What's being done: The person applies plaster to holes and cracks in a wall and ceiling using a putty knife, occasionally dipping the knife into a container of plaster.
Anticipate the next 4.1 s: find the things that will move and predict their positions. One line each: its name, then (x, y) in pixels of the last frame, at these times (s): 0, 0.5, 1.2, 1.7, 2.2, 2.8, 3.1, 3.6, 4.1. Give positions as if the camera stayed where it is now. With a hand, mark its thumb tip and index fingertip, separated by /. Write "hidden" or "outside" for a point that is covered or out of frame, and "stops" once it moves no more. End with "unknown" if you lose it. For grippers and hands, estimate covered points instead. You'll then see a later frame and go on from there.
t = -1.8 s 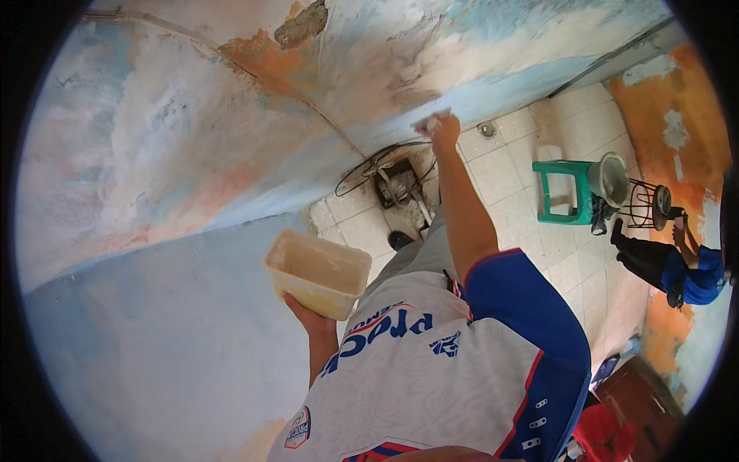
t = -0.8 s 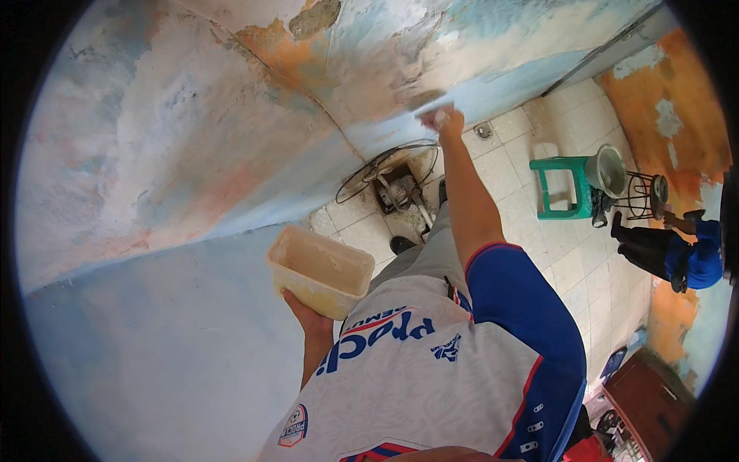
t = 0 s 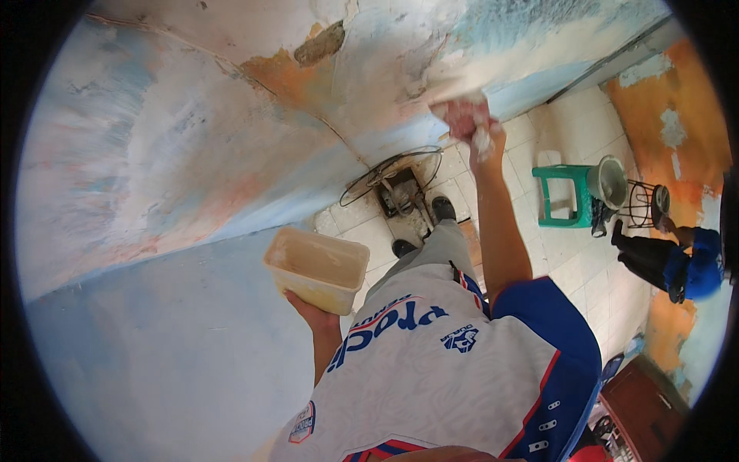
cream plastic plaster tub: (316, 269) (331, 230) (368, 208) (322, 237) (275, 298) (270, 302) (273, 306) (293, 287) (324, 248)
red putty knife: (461, 114) (464, 58) (440, 72) (411, 128) (268, 329) (264, 346) (277, 360) (296, 337) (340, 235)
left hand: (285, 292)/(296, 265) (297, 261)/(308, 230) (336, 241)/(343, 210) (274, 285)/(274, 237) (236, 328)/(243, 282) (248, 339)/(246, 294) (248, 337)/(250, 293) (257, 325)/(260, 280) (281, 283)/(288, 244)
right hand: (478, 111)/(465, 115) (480, 45)/(463, 48) (469, 78)/(455, 72) (452, 159)/(435, 115) (272, 330)/(250, 322) (280, 349)/(261, 339) (284, 359)/(270, 349) (316, 337)/(304, 321) (366, 233)/(354, 214)

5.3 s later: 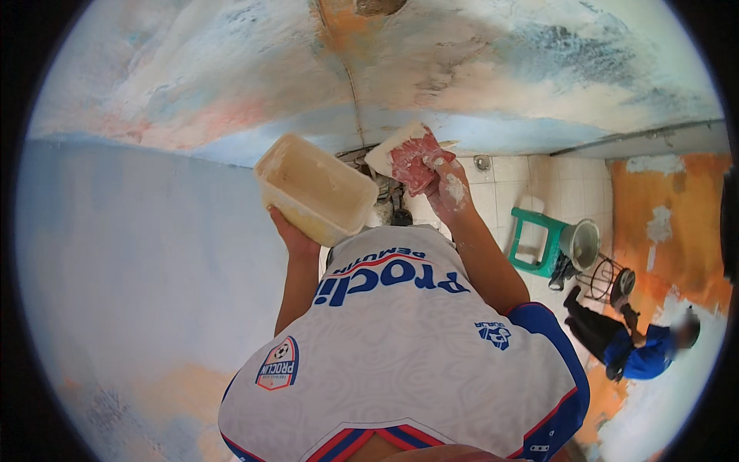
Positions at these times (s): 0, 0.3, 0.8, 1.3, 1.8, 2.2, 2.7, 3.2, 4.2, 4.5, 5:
cream plastic plaster tub: (315, 189) (276, 202) (245, 207) (245, 204) (259, 197) (268, 207) (284, 211) (269, 220) (280, 206) (282, 208) (285, 204)
red putty knife: (409, 157) (417, 148) (441, 54) (437, 102) (437, 104) (429, 92) (424, 91) (420, 94) (419, 99) (422, 88) (449, 67)
left hand: (266, 205)/(285, 180) (231, 216)/(252, 190) (208, 218)/(229, 199) (206, 213)/(227, 196) (220, 206)/(242, 188) (227, 215)/(247, 197) (241, 218)/(262, 203) (228, 230)/(248, 214) (238, 213)/(258, 199) (241, 214)/(261, 201) unknown
right hand: (427, 154)/(422, 150) (428, 143)/(419, 141) (457, 46)/(447, 45) (449, 101)/(436, 102) (462, 100)/(441, 109) (447, 86)/(438, 86) (441, 92)/(437, 89) (438, 93)/(431, 96) (436, 95)/(432, 98) (444, 85)/(436, 90) (468, 70)/(456, 75)

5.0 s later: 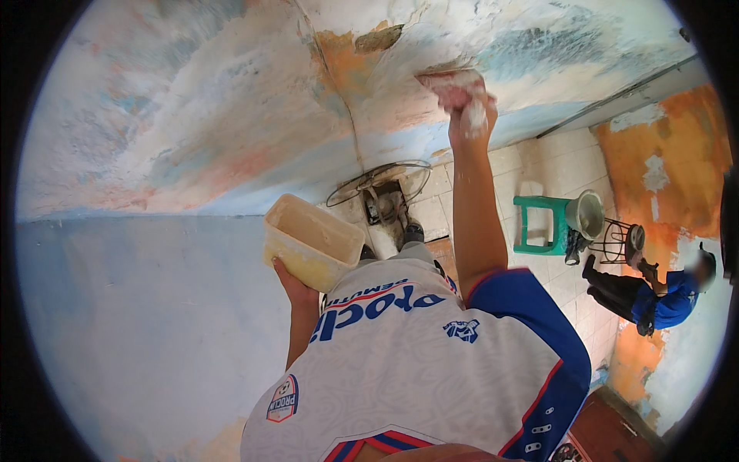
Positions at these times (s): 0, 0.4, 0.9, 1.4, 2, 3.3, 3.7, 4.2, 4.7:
cream plastic plaster tub: (315, 243) (317, 239) (326, 240) (348, 222) (337, 239) (299, 248) stops
red putty knife: (451, 88) (464, 77) (433, 104) (435, 136) (435, 144) (448, 118) (429, 90) (411, 152) (416, 134)
right hand: (468, 88)/(459, 95) (481, 66)/(468, 74) (449, 97)/(443, 99) (448, 118)/(439, 123) (447, 130)/(437, 131) (475, 116)/(452, 122) (449, 84)/(436, 85) (430, 131)/(418, 142) (434, 136)/(423, 132)

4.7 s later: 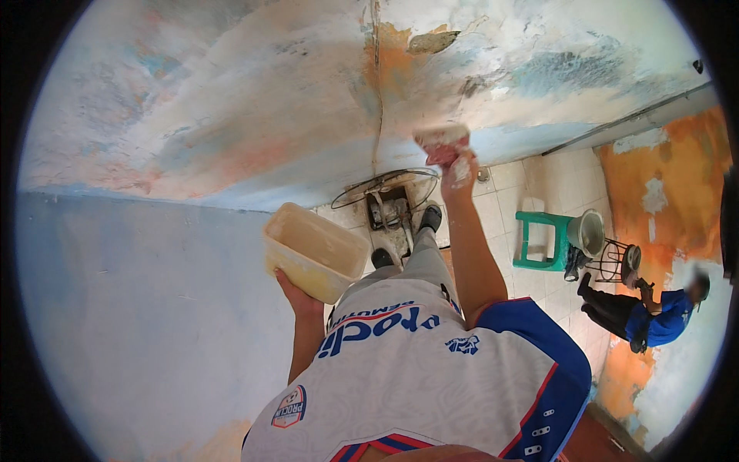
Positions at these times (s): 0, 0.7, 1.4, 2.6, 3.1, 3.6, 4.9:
cream plastic plaster tub: (315, 253) (311, 244) (310, 253) (318, 256) (325, 256) (327, 244) (333, 238)
red putty knife: (442, 142) (436, 156) (438, 161) (469, 77) (444, 144) (500, 57) (540, 31)
left hand: (275, 270)/(290, 249) (273, 262)/(290, 239) (273, 269)/(288, 248) (279, 274)/(294, 252) (284, 273)/(298, 253) (286, 262)/(302, 240) (292, 252)/(308, 232)
right hand: (460, 146)/(450, 141) (449, 157)/(441, 155) (452, 157)/(446, 157) (494, 82)/(497, 84) (454, 136)/(453, 142) (528, 84)/(523, 82) (571, 48)/(559, 53)

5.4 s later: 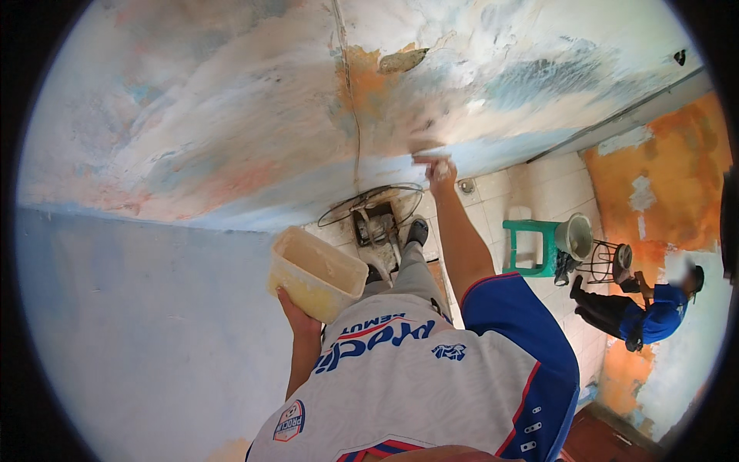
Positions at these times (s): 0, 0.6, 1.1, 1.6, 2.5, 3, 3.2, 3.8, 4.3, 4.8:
cream plastic plaster tub: (318, 274) (327, 260) (327, 266) (323, 279) (316, 288) (323, 264) (321, 277) (316, 260) (346, 251) (321, 276)
red putty knife: (431, 159) (444, 146) (456, 73) (414, 157) (401, 142) (428, 129) (401, 174) (468, 111) (474, 195) (438, 174)
left hand: (280, 283)/(295, 266) (286, 276)/(300, 257) (286, 280)/(301, 263) (283, 297)/(296, 279) (279, 304)/(292, 287) (282, 282)/(297, 265) (282, 292)/(298, 275) (277, 275)/(293, 256) (304, 259)/(324, 243) (284, 288)/(299, 268)
right hand: (447, 155)/(444, 160) (466, 141)/(458, 151) (479, 59)/(469, 64) (423, 151)/(422, 156) (415, 133)/(416, 142) (454, 129)/(448, 138) (417, 162)/(416, 169) (504, 132)/(498, 119) (497, 206)/(489, 195) (448, 174)/(445, 169)

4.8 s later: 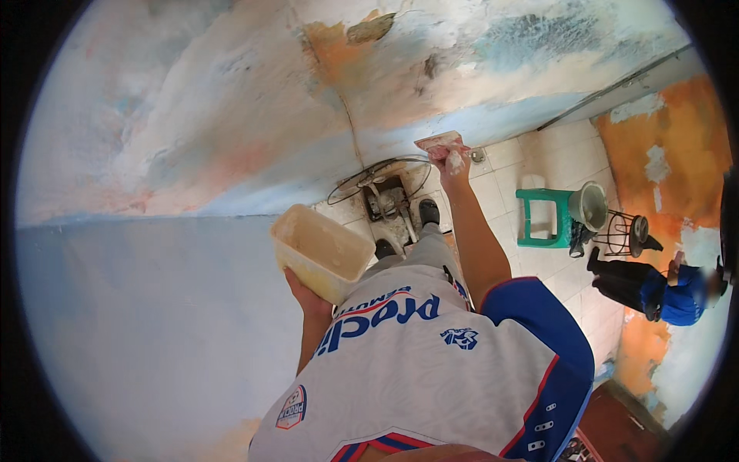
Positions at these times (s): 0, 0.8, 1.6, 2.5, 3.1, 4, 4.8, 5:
cream plastic plaster tub: (322, 253) (333, 244) (337, 240) (324, 250) (326, 248) (308, 253) (316, 226) (302, 237)
red putty knife: (439, 144) (459, 110) (485, 46) (444, 129) (454, 23) (378, 30) (409, 180) (343, 256)
left hand: (286, 267)/(301, 246) (294, 259)/(310, 239) (296, 254)/(314, 236) (286, 266)/(302, 248) (289, 264)/(304, 246) (272, 273)/(285, 251) (266, 249)/(286, 214) (251, 265)/(269, 215)
right hand: (448, 143)/(445, 139) (479, 108)/(464, 117) (508, 55)/(493, 55) (455, 120)/(445, 128) (467, 17)/(448, 19) (408, 20)/(393, 17) (440, 210)/(444, 177) (369, 276)/(362, 248)

